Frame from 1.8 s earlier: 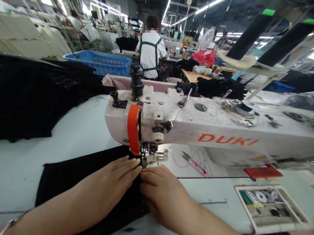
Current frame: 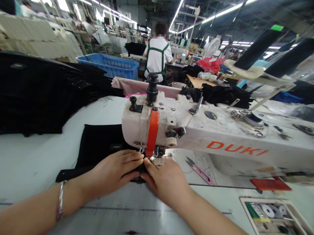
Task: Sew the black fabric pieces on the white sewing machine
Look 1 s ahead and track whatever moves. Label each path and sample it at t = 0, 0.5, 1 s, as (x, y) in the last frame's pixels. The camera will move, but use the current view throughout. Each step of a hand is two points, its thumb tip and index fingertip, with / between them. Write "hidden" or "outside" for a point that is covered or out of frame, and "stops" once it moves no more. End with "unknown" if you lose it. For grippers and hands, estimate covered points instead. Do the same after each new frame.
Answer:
black fabric panel with zipper and label: (105, 150) (109, 133) (107, 143)
left hand: (138, 170)/(145, 162) (132, 161)/(136, 161) (138, 165)/(143, 164)
right hand: (143, 175)/(146, 168) (153, 163)/(159, 171) (152, 169)/(152, 171)

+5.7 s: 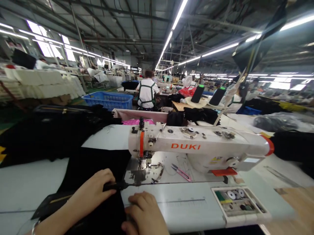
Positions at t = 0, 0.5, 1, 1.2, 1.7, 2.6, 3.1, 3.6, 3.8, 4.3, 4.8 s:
black fabric panel with zipper and label: (91, 193) (102, 223) (104, 225) (103, 225) (101, 226) (100, 194) (104, 188) (104, 184) (105, 184) (106, 182) (107, 181)
left hand: (115, 189)/(114, 186) (106, 198)/(113, 189) (104, 203)/(105, 204) (105, 201)/(106, 204) (106, 200)/(113, 191) (133, 160)/(134, 158) (130, 174)/(139, 170) (133, 173)/(141, 169) (134, 172)/(140, 169) (134, 179)/(140, 170) (114, 200)/(130, 183)
right hand: (120, 226)/(124, 210) (127, 204)/(125, 206) (130, 208)/(128, 210) (124, 210)/(119, 204) (119, 212)/(117, 202) (132, 182)/(130, 180) (138, 183)/(135, 177) (140, 184)/(135, 178) (139, 186)/(135, 179) (140, 186)/(135, 180) (155, 172)/(151, 171)

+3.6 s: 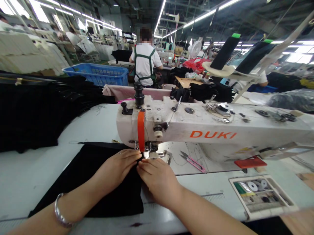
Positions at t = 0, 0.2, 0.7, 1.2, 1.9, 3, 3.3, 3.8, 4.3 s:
left hand: (133, 163)/(142, 158) (133, 162)/(141, 157) (134, 170)/(142, 159) (110, 197)/(128, 177) (114, 186)/(119, 175) (112, 189)/(117, 179) (113, 203)/(131, 194) (119, 217)/(139, 210) (118, 220)/(140, 215)
right hand: (141, 176)/(136, 169) (141, 179)/(135, 170) (142, 179)/(135, 172) (160, 162)/(155, 160) (133, 228)/(142, 207) (131, 226)/(134, 220) (141, 216)/(135, 214) (141, 219)/(143, 228) (143, 222)/(140, 228)

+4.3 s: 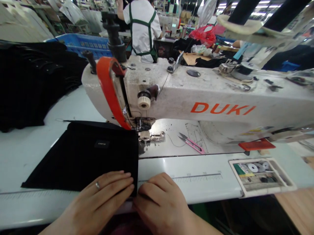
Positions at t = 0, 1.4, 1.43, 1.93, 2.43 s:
black fabric panel with zipper and label: (91, 159) (93, 131) (94, 131) (96, 118) hidden
left hand: (113, 195)/(134, 191) (126, 156)/(136, 159) (126, 155)/(136, 158) (130, 137)/(138, 139) unknown
right hand: (136, 198)/(134, 202) (138, 169)/(134, 163) (139, 167)/(134, 161) (142, 152)/(139, 144) (149, 143)/(145, 144)

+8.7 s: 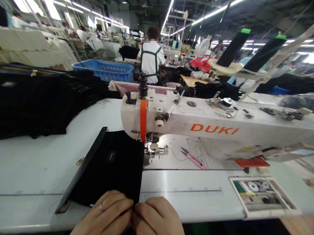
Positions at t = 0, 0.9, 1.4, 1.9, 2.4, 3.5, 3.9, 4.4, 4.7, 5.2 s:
black fabric panel with zipper and label: (109, 170) (119, 141) (119, 127) (118, 126) (93, 149) (102, 189) (102, 187) (103, 186) (102, 185) (102, 183)
right hand: (132, 210)/(131, 222) (144, 175)/(140, 167) (147, 161)/(143, 154) (148, 160)/(144, 158) (157, 157)/(155, 158) (151, 173)/(144, 175) (150, 177)/(145, 179) (151, 170)/(142, 161) (150, 170)/(141, 161) (146, 172)/(139, 163)

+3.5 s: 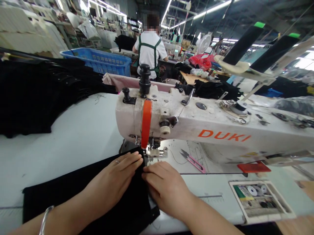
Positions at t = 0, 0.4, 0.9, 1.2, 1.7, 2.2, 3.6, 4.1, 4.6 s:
black fabric panel with zipper and label: (93, 199) (93, 196) (94, 194) (93, 194) (92, 193) (95, 190) (90, 196) (95, 185) (102, 156)
left hand: (128, 173)/(143, 163) (125, 170)/(146, 165) (124, 167)/(137, 168) (125, 167)/(135, 171) (124, 168)/(136, 162) (127, 170)/(141, 170) (130, 221)/(139, 199) (130, 212)/(142, 199) (134, 179)/(143, 173)
right hand: (149, 179)/(141, 180) (148, 182)/(142, 184) (149, 174)/(139, 164) (147, 174)/(138, 165) (143, 177)/(135, 167) (140, 185)/(137, 182) (154, 217)/(141, 223) (150, 195)/(139, 191) (150, 176)/(140, 175)

